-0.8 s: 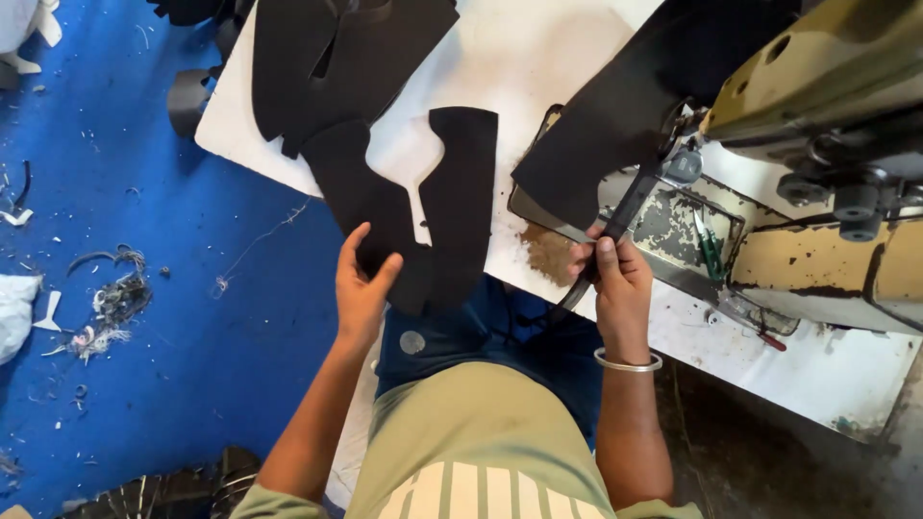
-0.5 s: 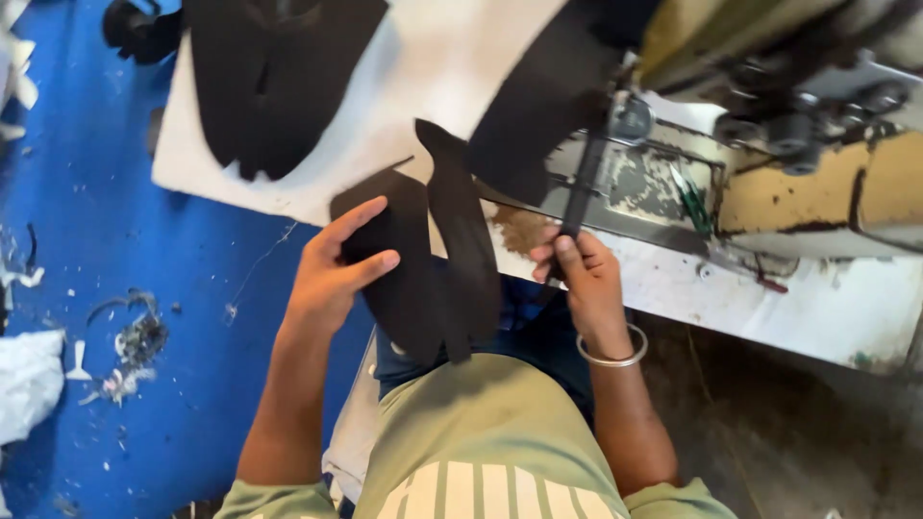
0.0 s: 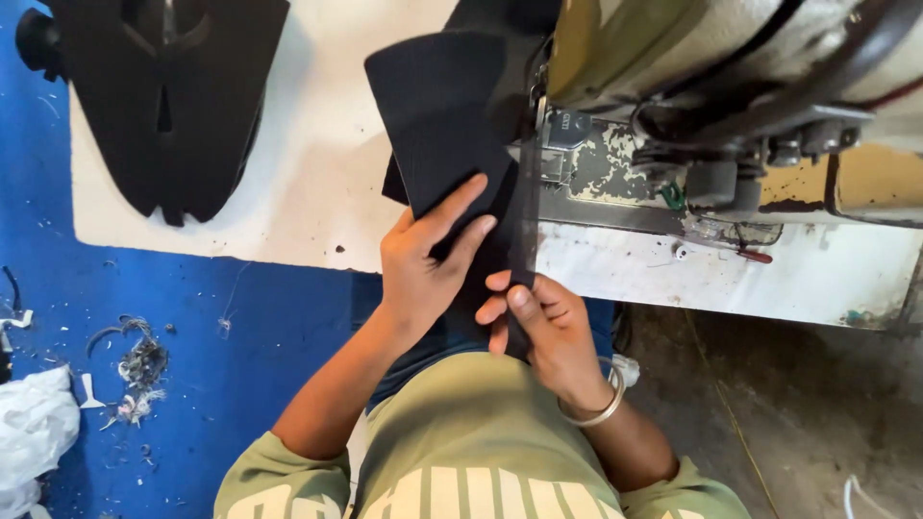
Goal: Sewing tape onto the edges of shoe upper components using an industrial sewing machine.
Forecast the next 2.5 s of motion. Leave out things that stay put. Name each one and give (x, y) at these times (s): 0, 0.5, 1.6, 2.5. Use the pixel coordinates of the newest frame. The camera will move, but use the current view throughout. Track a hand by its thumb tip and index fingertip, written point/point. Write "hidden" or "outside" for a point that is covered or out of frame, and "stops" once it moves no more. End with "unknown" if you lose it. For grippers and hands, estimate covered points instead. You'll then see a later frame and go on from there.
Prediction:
black shoe upper piece: (459, 159) (470, 118) (495, 88) (508, 125)
black tape strip: (526, 223) (522, 202) (526, 200) (532, 236)
left hand: (488, 220)/(477, 179) (496, 186)/(481, 139) (505, 145)/(491, 110) (527, 188)/(537, 168)
right hand: (520, 290)/(493, 283) (510, 296)/(485, 284) (506, 279)/(483, 272) (559, 240)/(571, 208)

